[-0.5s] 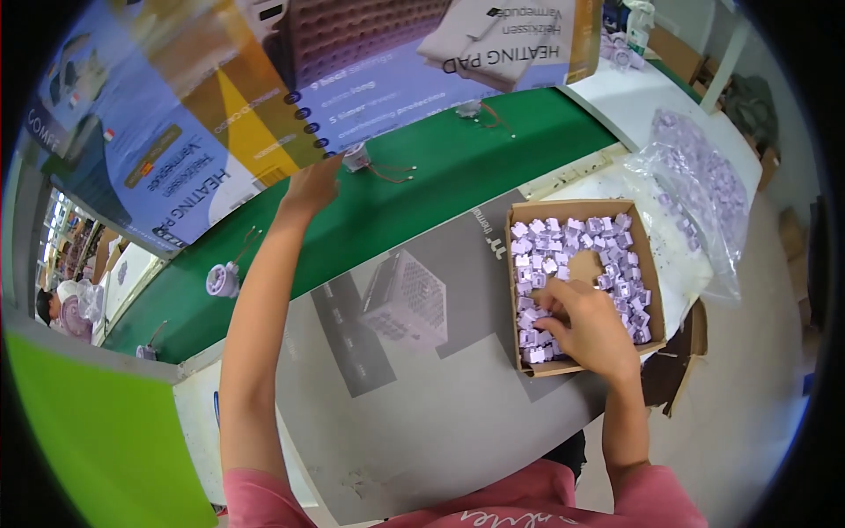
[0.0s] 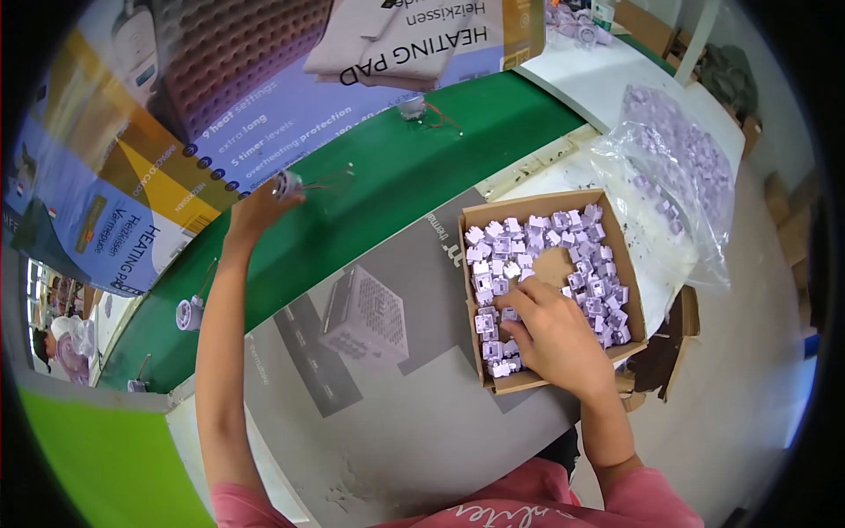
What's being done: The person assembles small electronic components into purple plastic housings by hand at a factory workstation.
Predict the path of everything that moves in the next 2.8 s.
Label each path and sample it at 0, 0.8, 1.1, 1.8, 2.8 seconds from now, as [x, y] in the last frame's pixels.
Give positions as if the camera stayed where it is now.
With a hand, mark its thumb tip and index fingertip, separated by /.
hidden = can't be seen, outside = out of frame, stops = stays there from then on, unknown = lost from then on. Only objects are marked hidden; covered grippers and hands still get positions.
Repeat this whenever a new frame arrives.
round purple housing with wires: [289, 186] [273, 418] [310, 415] [292, 427] hidden
small square purple plastic part: hidden [290, 382] [322, 328] [316, 331] [312, 349]
left hand: [293, 200]/[281, 170] [318, 392]/[311, 385] [320, 362]/[321, 359] [308, 357]/[297, 349] [307, 359]/[299, 358]
right hand: [513, 325]/[505, 304] [297, 386]/[279, 362] [324, 332]/[314, 311] [322, 343]/[313, 315] [314, 364]/[310, 338]

